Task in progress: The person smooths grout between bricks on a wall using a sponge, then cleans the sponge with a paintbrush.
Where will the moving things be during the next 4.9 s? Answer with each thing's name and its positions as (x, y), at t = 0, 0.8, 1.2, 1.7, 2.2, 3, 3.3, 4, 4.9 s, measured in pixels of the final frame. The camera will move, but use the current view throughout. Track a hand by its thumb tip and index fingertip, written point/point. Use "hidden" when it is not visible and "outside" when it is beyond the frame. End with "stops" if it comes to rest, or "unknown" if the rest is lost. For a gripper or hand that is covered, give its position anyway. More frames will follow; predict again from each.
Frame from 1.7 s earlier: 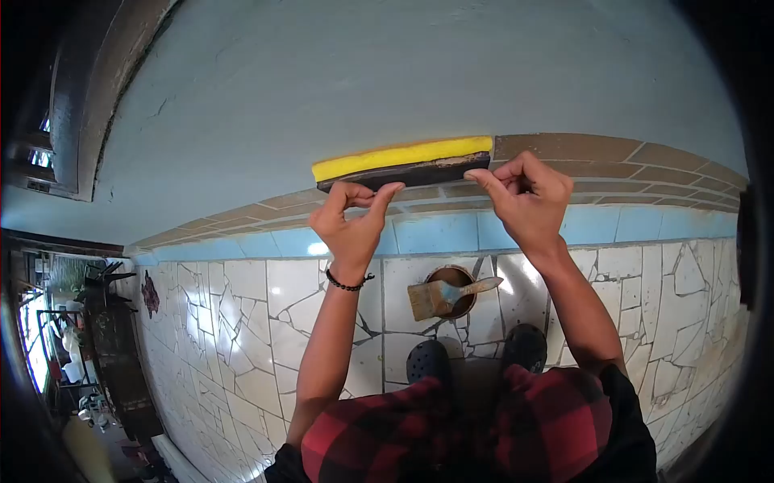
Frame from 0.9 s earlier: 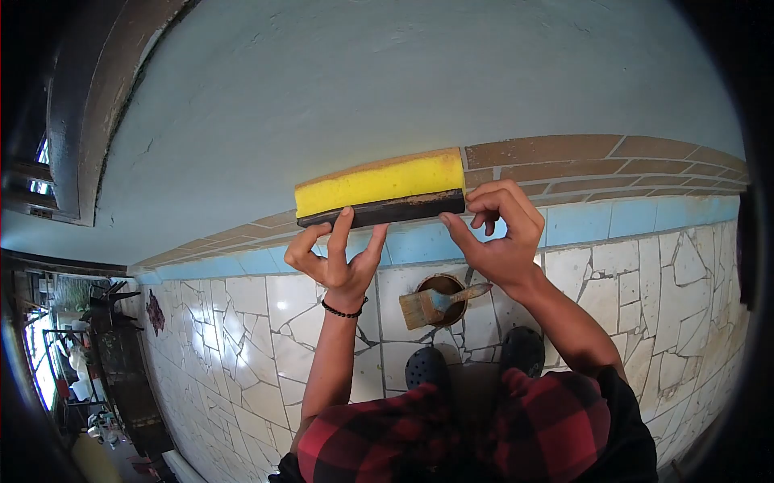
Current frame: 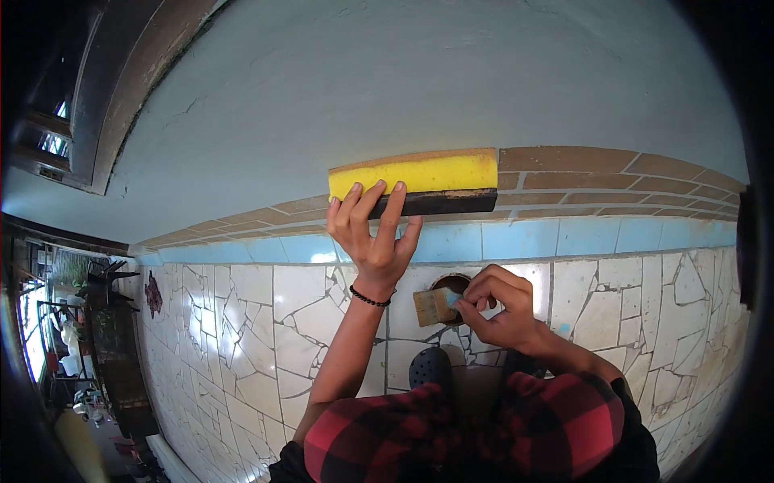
yellow sponge with black backing: (414, 184) (413, 193) (313, 269) (347, 259) (341, 264) (362, 274) (354, 275) (336, 277) (266, 277)
left hand: (411, 216)/(403, 190) (409, 225)/(408, 200) (340, 290)/(312, 268) (337, 280)/(346, 251) (331, 288)/(340, 256) (355, 296)/(362, 272) (347, 300)/(353, 272) (311, 305)/(330, 270) (249, 295)/(262, 267)
right hand: (459, 302)/(473, 302) (456, 324)/(471, 325) (464, 323)/(477, 321) (467, 324)/(480, 322) (473, 335)/(485, 335) (454, 347)/(463, 344) (462, 340)/(472, 337) (532, 359)/(539, 349) (524, 321)/(525, 311)

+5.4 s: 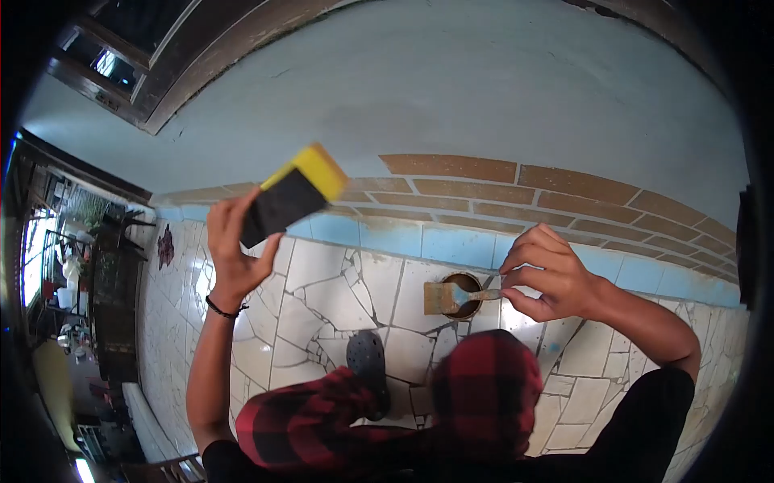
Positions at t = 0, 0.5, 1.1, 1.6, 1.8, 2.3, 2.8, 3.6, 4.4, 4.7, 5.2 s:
yellow sponge with black backing: (290, 196) (293, 194) (299, 188) (319, 183) (325, 181) (332, 179) (334, 178) (333, 177) (334, 176) (334, 178) (326, 177)
left hand: (275, 232)/(257, 190) (289, 219)/(287, 199) (297, 214)/(300, 199) (310, 211)/(315, 194) (316, 210)/(320, 192) (323, 209)/(326, 190) (324, 208)/(329, 189) (324, 204)/(329, 188) (326, 202)/(330, 187) stops
right hand: (509, 287)/(517, 286) (357, 279)/(373, 277) (347, 196)/(351, 210) (361, 194)/(371, 208) (366, 192)/(377, 210) (373, 188)/(383, 210) (374, 187)/(385, 208) (374, 187)/(384, 207) (376, 189)/(380, 205) (379, 192)/(380, 201) (374, 229)/(383, 228)

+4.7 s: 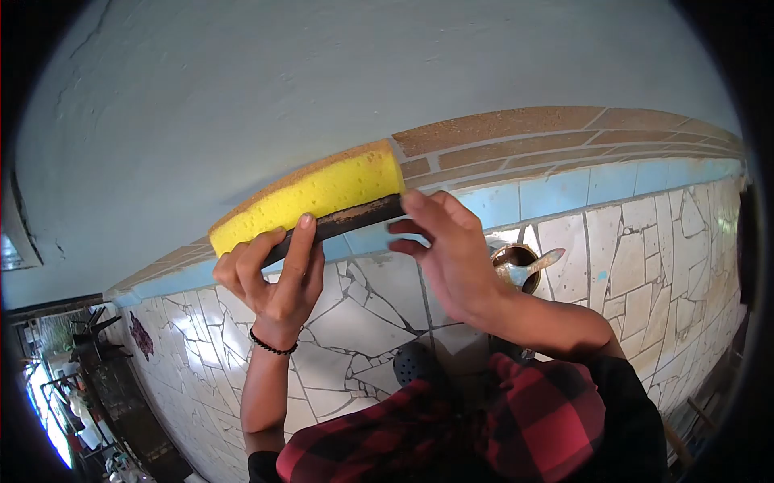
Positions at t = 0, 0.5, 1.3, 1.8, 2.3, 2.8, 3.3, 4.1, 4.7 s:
yellow sponge with black backing: (310, 202) (296, 207) stops
right hand: (408, 199)/(410, 212) (447, 278)/(477, 278) (409, 219)/(414, 222) (415, 214)/(416, 216) (414, 216)/(420, 219) (414, 213)/(411, 219) (405, 212)/(380, 218) (408, 207)/(378, 215) (406, 203)/(375, 217)

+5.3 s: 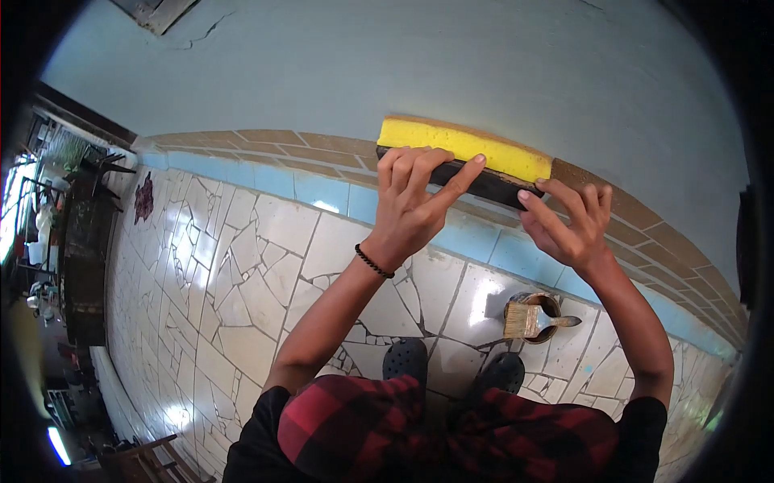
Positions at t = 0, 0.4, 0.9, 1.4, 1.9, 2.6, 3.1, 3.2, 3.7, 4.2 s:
left hand: (445, 185)/(477, 165) (443, 184)/(477, 165) (445, 184)/(477, 165) (444, 184)/(476, 165) (446, 192)/(464, 169) (445, 192)/(460, 166) (455, 197)/(451, 162) (463, 203)/(450, 164) (477, 192)/(443, 194) (483, 199)/(448, 193)

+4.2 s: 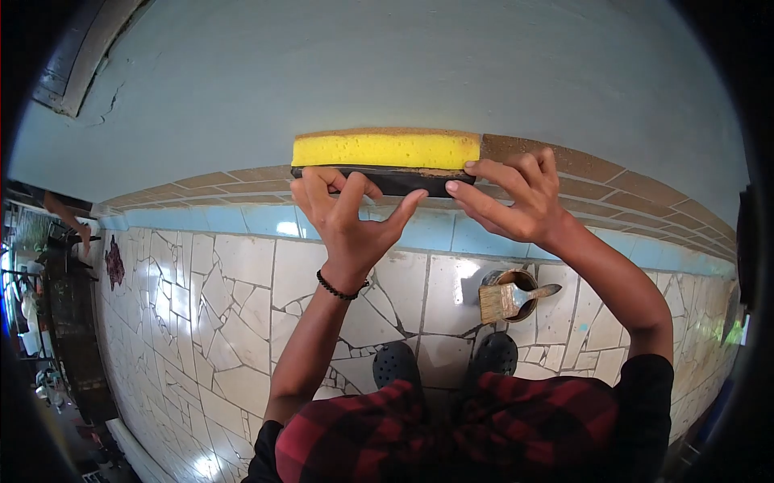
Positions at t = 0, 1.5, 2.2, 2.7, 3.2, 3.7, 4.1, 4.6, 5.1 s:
left hand: (414, 198)/(373, 203) (397, 193)/(370, 199) (384, 188)/(363, 191) (387, 181)/(363, 184) (386, 171)/(363, 174) stops
right hand: (473, 192)/(452, 189) (446, 215)/(431, 200) (437, 200)/(436, 195) (435, 192)/(438, 187) (437, 181)/(443, 182) stops

